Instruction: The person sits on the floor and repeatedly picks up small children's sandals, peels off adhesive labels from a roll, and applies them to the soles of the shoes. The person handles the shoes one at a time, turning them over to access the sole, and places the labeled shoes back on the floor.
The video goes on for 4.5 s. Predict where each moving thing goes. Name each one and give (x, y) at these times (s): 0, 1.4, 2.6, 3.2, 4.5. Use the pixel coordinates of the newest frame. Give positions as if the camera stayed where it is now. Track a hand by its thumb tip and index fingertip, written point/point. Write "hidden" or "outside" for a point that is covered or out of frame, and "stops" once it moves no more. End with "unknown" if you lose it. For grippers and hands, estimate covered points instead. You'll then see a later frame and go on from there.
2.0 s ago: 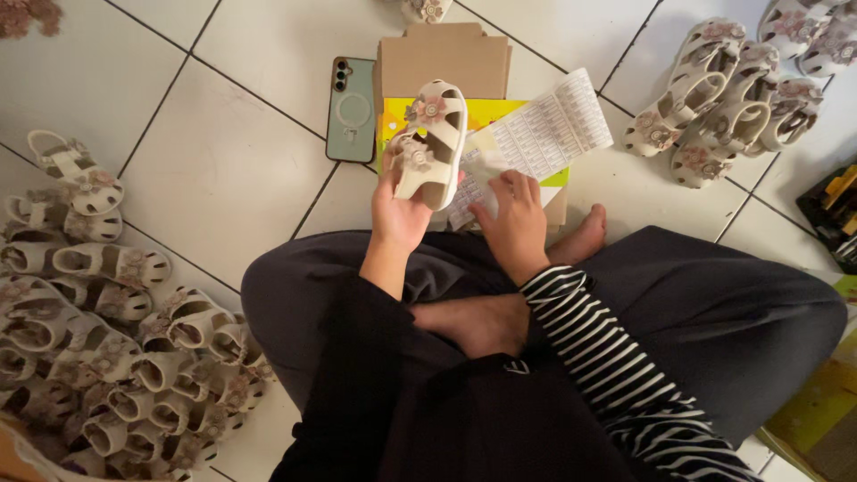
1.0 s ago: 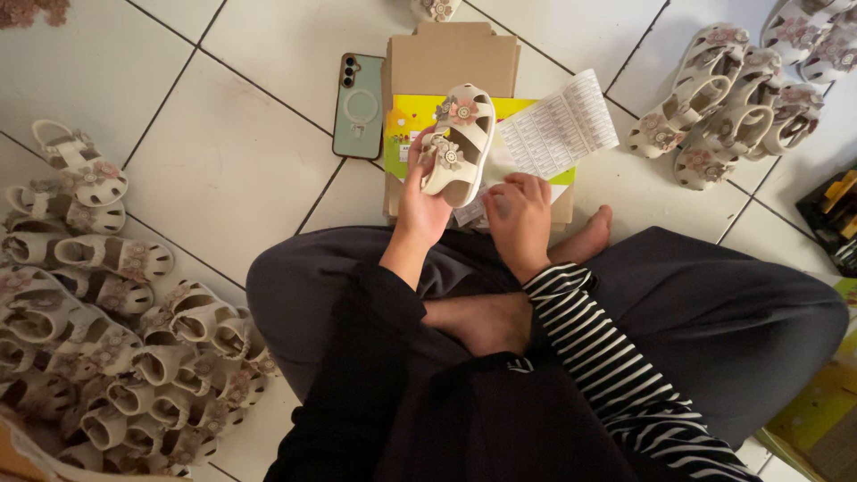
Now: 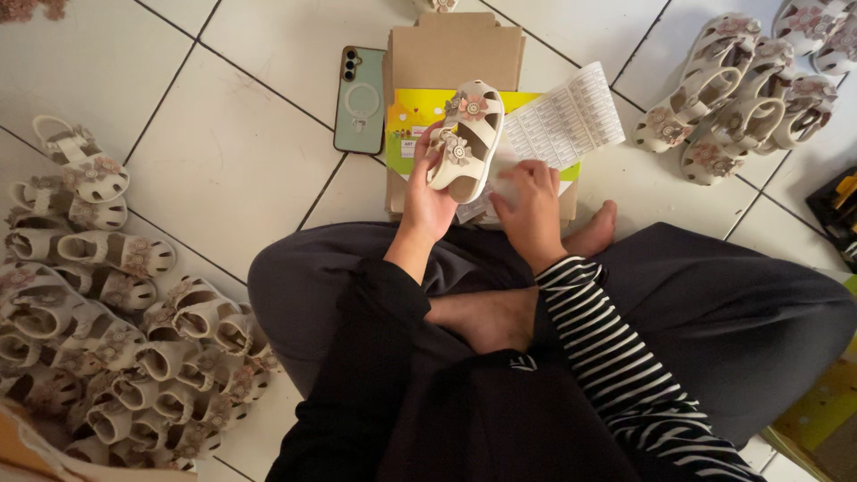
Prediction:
cream flowered child's sandal: (466, 142) (493, 147) (490, 147) (499, 154) (522, 142)
left hand: (434, 149)/(439, 122) (493, 202)/(455, 121) (494, 199)/(451, 122) (485, 202)/(441, 124) (534, 194)/(497, 129)
right hand: (495, 198)/(502, 175) (547, 187)/(537, 158) (534, 186)/(512, 160) (535, 192)/(519, 163) (542, 224)/(564, 175)

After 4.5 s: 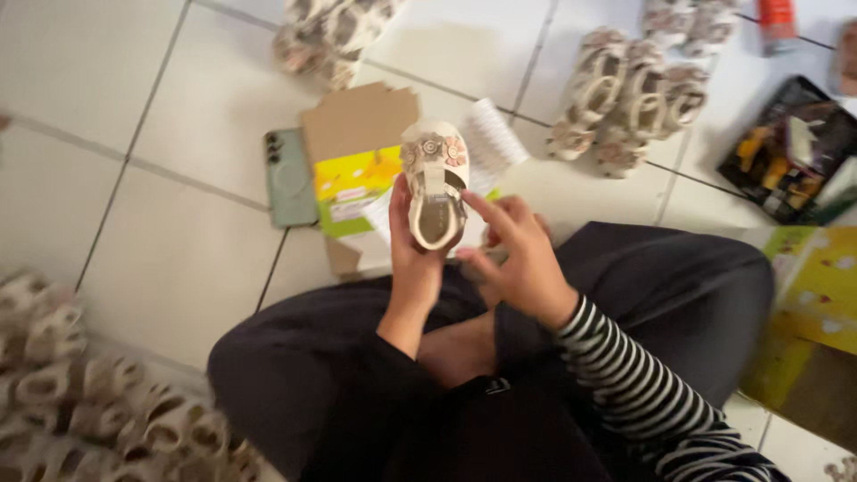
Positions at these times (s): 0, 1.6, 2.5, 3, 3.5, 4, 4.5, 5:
cream flowered child's sandal: (32, 295) (32, 295) (32, 295) (32, 295) (136, 231) (446, 180) (405, 225) (365, 206)
left hand: (459, 229)/(410, 178) (499, 231)/(500, 218) (131, 296)/(132, 283) (133, 362)/(126, 360) (115, 360)/(107, 359) (251, 237)/(254, 230) (395, 277)/(360, 213) (334, 222)/(366, 186)

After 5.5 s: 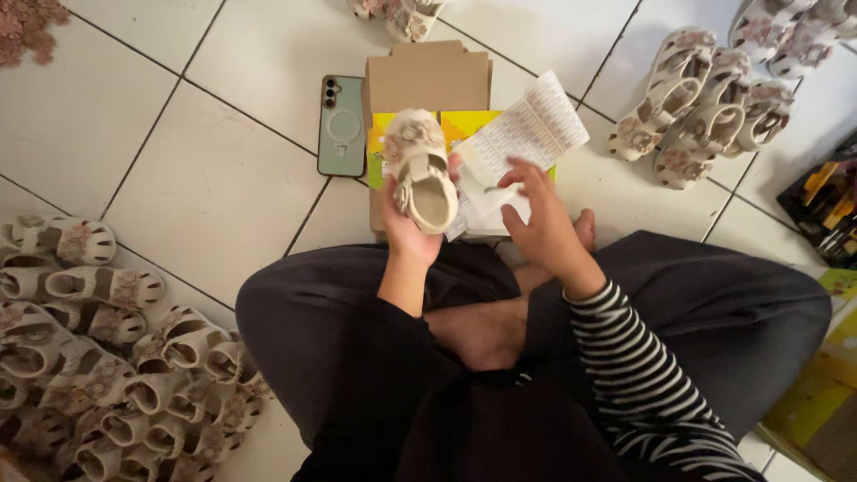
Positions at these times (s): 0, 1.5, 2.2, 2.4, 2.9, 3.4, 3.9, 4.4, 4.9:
cream flowered child's sandal: (420, 170) (449, 187) (508, 210) (708, 147) (841, 84) (817, 92) (842, 64) stops
left hand: (386, 172)/(432, 147) (414, 185)/(459, 172) (454, 192)/(498, 198) (487, 198)/(535, 215) (510, 205)/(534, 231) (439, 187)/(484, 193) (460, 180)/(494, 168) (226, 199)/(234, 167) (168, 307)/(156, 299)
right hand: (504, 212)/(504, 184) (504, 217)/(465, 199) (553, 239)/(544, 218) (711, 174)/(710, 151) (848, 86)/outside (848, 62)/outside (754, 61)/(776, 33) (416, 146)/(398, 138) (164, 233)/(138, 224)

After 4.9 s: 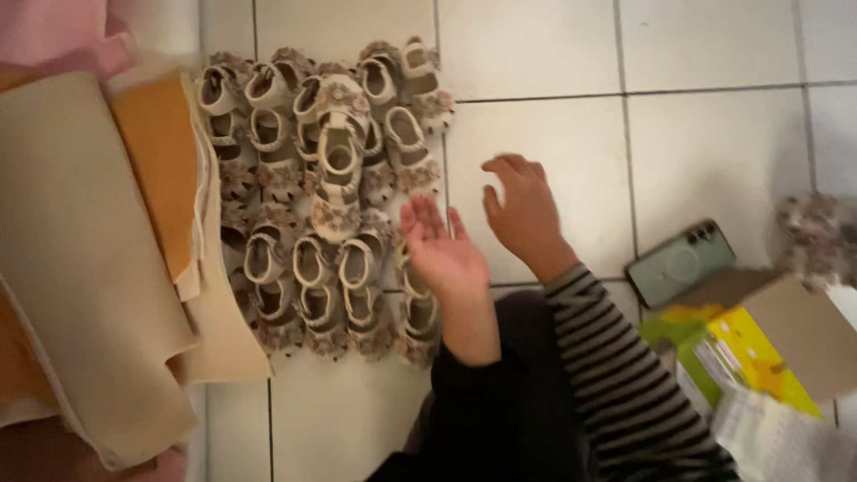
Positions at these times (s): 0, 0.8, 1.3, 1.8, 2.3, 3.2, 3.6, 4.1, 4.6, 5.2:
cream flowered sandal with braided strap: (424, 84) (632, 166) outside outside (726, 392) (722, 361) (730, 364) (755, 383) (749, 381) (749, 413)
left hand: (413, 225)/(406, 205) (424, 217)/(432, 187) outside outside (706, 359)/(711, 344) (687, 328)/(704, 318) (682, 325)/(714, 332) (705, 338)/(748, 352) (696, 330)/(749, 353) (699, 353)/(743, 398)
right hand: (489, 189)/(486, 165) (636, 177)/(641, 172) outside/(803, 441) outside/(755, 470) outside/(817, 481) (685, 406)/(703, 406) (672, 398)/(703, 404) (685, 403)/(702, 401) (755, 460)/(773, 446) (770, 478)/(782, 456)

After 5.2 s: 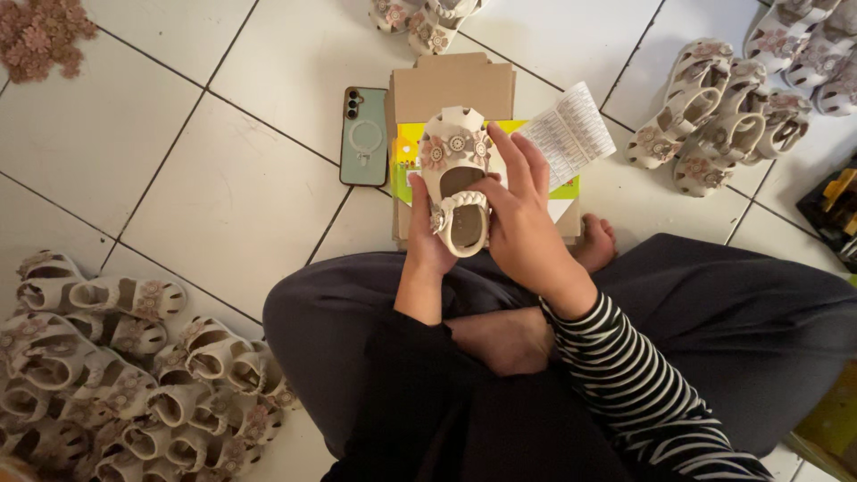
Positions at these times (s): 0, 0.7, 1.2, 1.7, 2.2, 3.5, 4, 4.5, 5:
cream flowered sandal with braided strap: (455, 181) (451, 183) (445, 182) (439, 182) (445, 189) (750, 213) (746, 180) hidden hidden
cream flowered child's sandal: (126, 296) (126, 296) (126, 296) (126, 296) (126, 296) hidden hidden hidden (106, 295)
left hand: (408, 179)/(471, 165) (402, 178)/(468, 161) (397, 177)/(453, 162) (399, 183)/(441, 163) (406, 181)/(436, 162) (470, 201)/(491, 175) (442, 200)/(458, 172) (269, 190)/(280, 170) (180, 257)/(123, 275)
right hand: (490, 209)/(470, 191) (473, 209)/(463, 191) (482, 202)/(457, 186) (474, 210)/(459, 204) (472, 228)/(446, 211) (740, 170)/(758, 184) (736, 152)/(747, 156) (750, 120)/(754, 118) (510, 239)/(500, 235)

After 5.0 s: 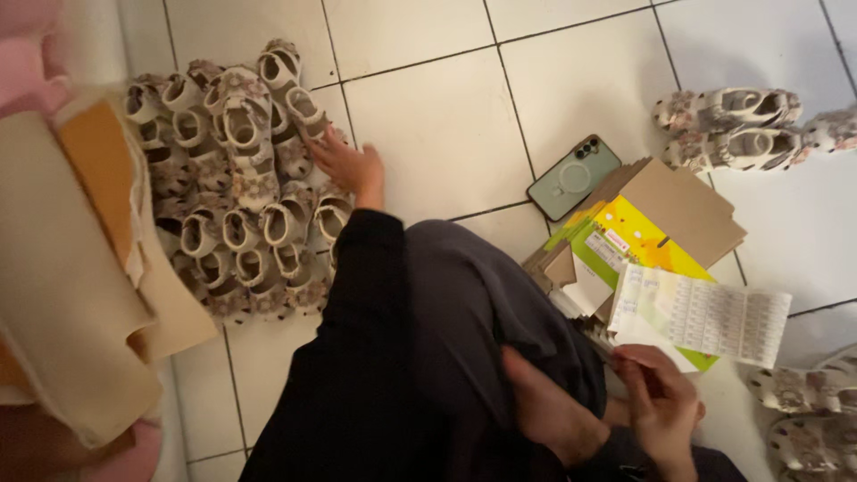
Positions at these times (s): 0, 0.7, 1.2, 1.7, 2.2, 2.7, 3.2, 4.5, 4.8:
cream flowered child's sandal: (315, 123) (593, 206) (791, 420) (622, 332) (589, 267) (583, 266) (580, 262) (588, 261) (586, 258)
left hand: (363, 140)/(322, 116) (527, 249)/(549, 195) (635, 350)/(674, 327) (595, 243)/(655, 282) (552, 219)/(604, 234) (547, 222)/(586, 228) (542, 218)/(585, 224) stops
right hand: (626, 363)/(621, 352) (656, 356)/(668, 326) (837, 437)/(806, 402) (758, 381)/(754, 370) (617, 328)/(638, 310) (624, 323)/(637, 303) (596, 300)/(612, 296) (601, 301)/(624, 286) (626, 312)/(630, 280)

